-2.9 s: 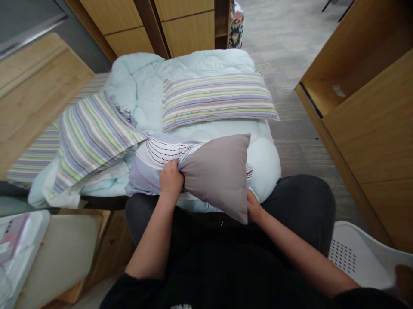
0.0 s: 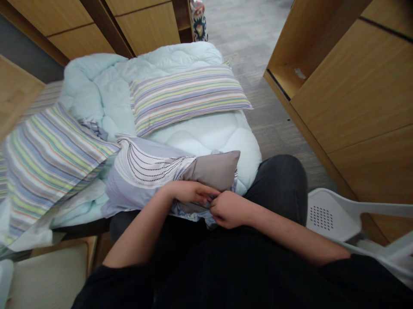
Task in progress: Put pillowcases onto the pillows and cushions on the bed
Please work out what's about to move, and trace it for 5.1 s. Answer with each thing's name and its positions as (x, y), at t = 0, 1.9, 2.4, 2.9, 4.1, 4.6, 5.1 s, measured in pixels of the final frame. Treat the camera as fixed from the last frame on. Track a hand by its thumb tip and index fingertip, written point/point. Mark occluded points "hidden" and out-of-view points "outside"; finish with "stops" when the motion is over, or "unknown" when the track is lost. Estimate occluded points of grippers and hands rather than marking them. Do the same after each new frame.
lavender patterned pillowcase: (158, 172) (176, 169) (186, 169) (185, 171) (186, 181) (197, 178) (193, 180)
right hand: (214, 219)/(216, 217) (194, 208)/(195, 201) (207, 201)/(196, 184) (212, 198)/(211, 197) (216, 148)/(214, 149) (229, 151)/(230, 152) (217, 168)/(213, 170)

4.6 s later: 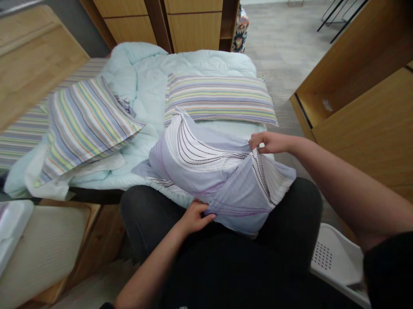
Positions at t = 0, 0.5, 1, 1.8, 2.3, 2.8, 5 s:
lavender patterned pillowcase: (216, 174) (214, 176) (213, 177) (213, 175) (217, 178) (211, 143) (127, 50)
left hand: (216, 217)/(210, 222) (207, 207)/(207, 212) (219, 210)/(212, 211) (192, 190)/(190, 190) (172, 138)/(170, 137) unknown
right hand: (254, 157)/(254, 159) (241, 169)/(237, 170) (233, 179)/(233, 180) (237, 156)/(237, 146) (249, 178)/(252, 175) (262, 177)/(258, 176) (176, 136)/(179, 131)

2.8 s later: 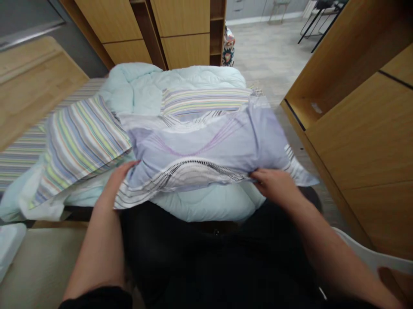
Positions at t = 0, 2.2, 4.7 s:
lavender patterned pillowcase: (206, 152) (125, 74) (138, 128)
striped pillow: (83, 144) (83, 144) (195, 188)
right hand: (258, 184)/(254, 183) (171, 149)/(174, 143) (242, 158)/(241, 152)

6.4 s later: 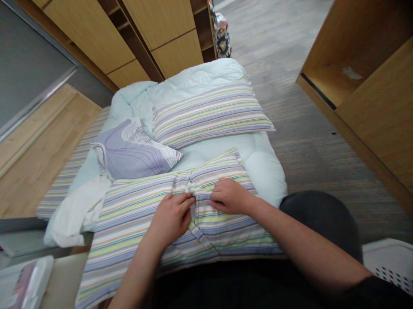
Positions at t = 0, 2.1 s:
striped pillow: (181, 219) (174, 211)
right hand: (209, 203)/(217, 203) (226, 162)/(227, 159)

